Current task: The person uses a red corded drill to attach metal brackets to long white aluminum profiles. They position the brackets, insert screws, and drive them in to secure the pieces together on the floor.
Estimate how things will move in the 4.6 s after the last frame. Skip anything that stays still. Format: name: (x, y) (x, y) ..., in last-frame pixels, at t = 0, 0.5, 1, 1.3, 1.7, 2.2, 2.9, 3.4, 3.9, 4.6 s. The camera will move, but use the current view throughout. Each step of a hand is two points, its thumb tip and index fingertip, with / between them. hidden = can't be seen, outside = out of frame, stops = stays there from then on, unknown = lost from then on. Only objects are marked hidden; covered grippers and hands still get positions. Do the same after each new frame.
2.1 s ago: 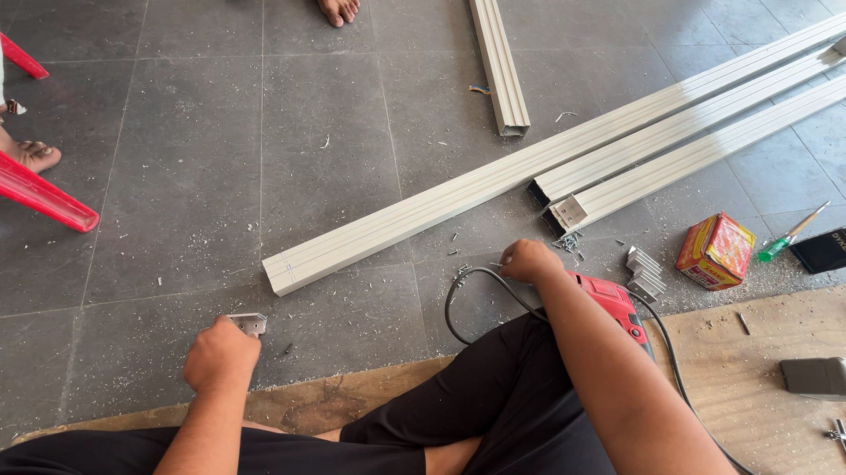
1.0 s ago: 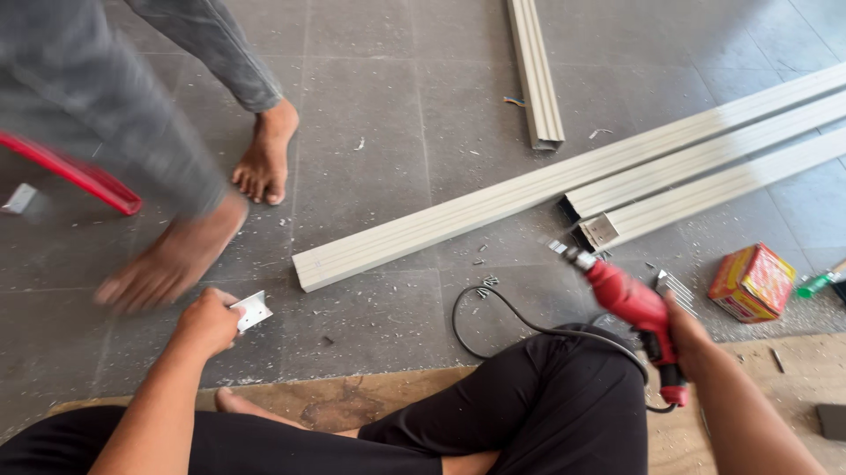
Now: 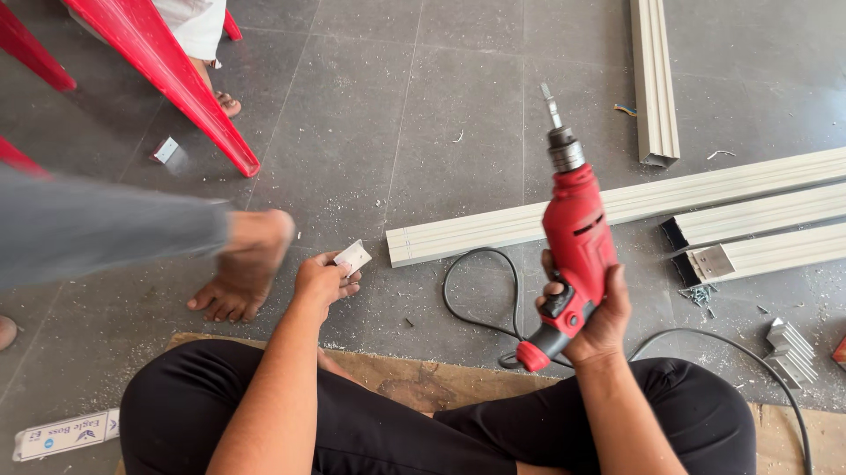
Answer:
red corded drill: (579, 244) (531, 251) (517, 253) (516, 254) (517, 254) (521, 251) (514, 244) (512, 245) stops
small metal angle bracket: (352, 259) (356, 268) (348, 269) (347, 268) (359, 249) (385, 251) (397, 250) stops
left hand: (347, 266)/(348, 259) (355, 278)/(342, 269) (363, 282)/(324, 260) (353, 279)/(323, 268) (373, 265)/(353, 239) (384, 260)/(382, 245) (388, 244)/(389, 238) (398, 257)/(388, 264) (395, 251)/(393, 258) (404, 272)/(392, 235)
right hand: (628, 267)/(565, 242) (570, 262)/(526, 249) (553, 262)/(512, 253) (550, 264)/(513, 253) (551, 262)/(514, 251) (553, 260)/(518, 253) (547, 258)/(513, 252) (545, 258)/(512, 254) stops

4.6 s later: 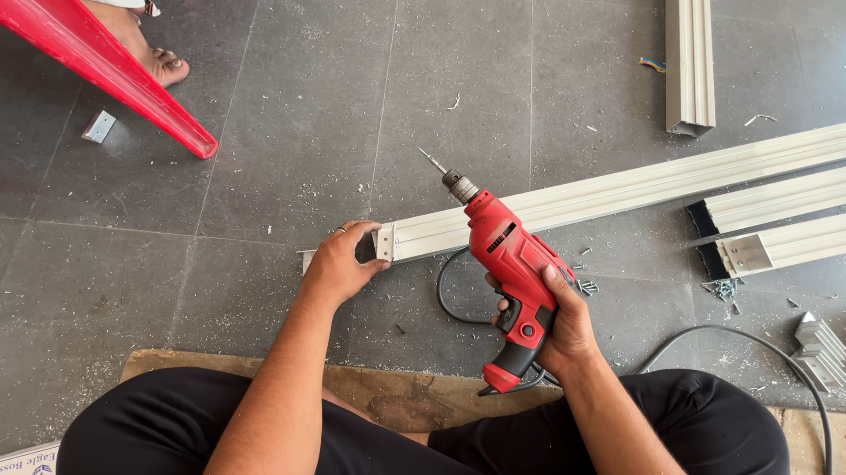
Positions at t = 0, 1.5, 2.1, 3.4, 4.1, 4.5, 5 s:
red corded drill: (512, 255) (509, 255) (507, 254) (507, 246) (396, 186) (378, 191) (352, 201)
left hand: (392, 266)/(377, 222) (391, 264)/(378, 226) (391, 263)/(377, 226) (383, 259)/(372, 225) (378, 253)/(369, 218) stops
right hand: (549, 266)/(511, 255) (548, 264)/(507, 257) (545, 264)/(506, 256) (543, 264)/(520, 249) (383, 219)/(408, 175) (366, 223)/(386, 178) (351, 234)/(371, 187)

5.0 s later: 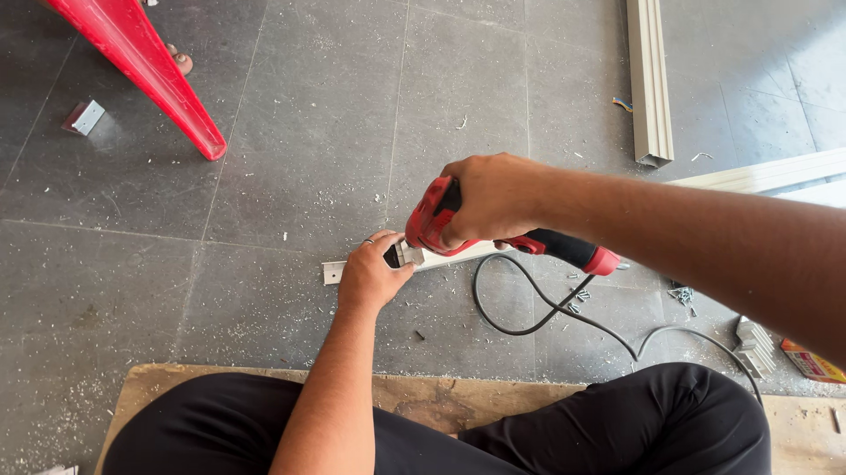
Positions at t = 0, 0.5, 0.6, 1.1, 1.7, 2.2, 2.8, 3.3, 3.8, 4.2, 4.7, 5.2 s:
red corded drill: (442, 218) (428, 221) (428, 221) (438, 211) (439, 208) (427, 208) (424, 209) (424, 207) (420, 210) stops
left hand: (413, 267)/(402, 235) (412, 267)/(398, 235) (410, 267)/(396, 234) (407, 272)/(394, 237) (405, 273)/(395, 238) (401, 270)/(387, 253) stops
right hand: (450, 247)/(451, 205) (451, 247)/(440, 208) (452, 247)/(441, 211) (463, 237)/(468, 231) (477, 246)/(473, 231) (464, 245)/(454, 225) (464, 247)/(452, 227) (466, 245)/(454, 226) (468, 246)/(455, 229) (469, 246)/(456, 230) (466, 247)/(449, 228) (456, 243)/(447, 226)

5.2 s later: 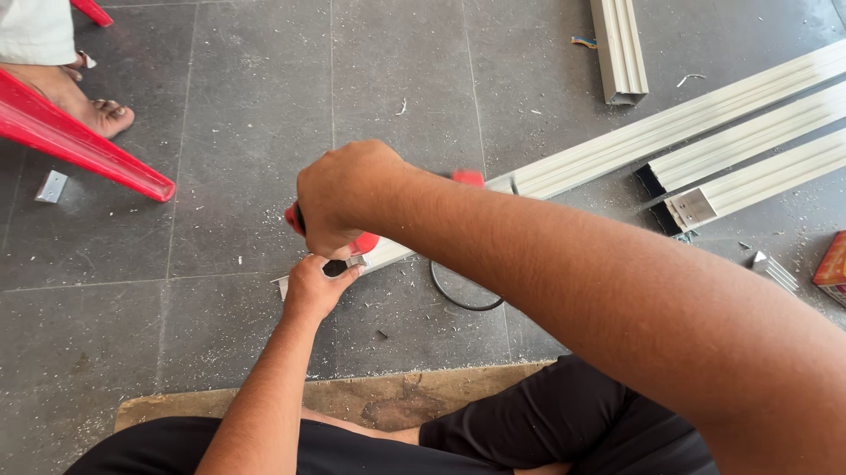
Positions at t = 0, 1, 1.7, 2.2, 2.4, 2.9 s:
red corded drill: (305, 222) (451, 254) (384, 331) (410, 323) (493, 258) (569, 219)
left hand: (361, 270)/(343, 256) (361, 273)/(338, 229) (359, 274)/(338, 229) (359, 281)/(334, 231) (353, 283)/(323, 235) (408, 297)/(401, 286)
right hand: (351, 245)/(351, 227) (447, 281)/(453, 240) (402, 389)/(399, 316) (425, 366)/(435, 306) (508, 283)/(505, 260) (607, 233)/(569, 213)

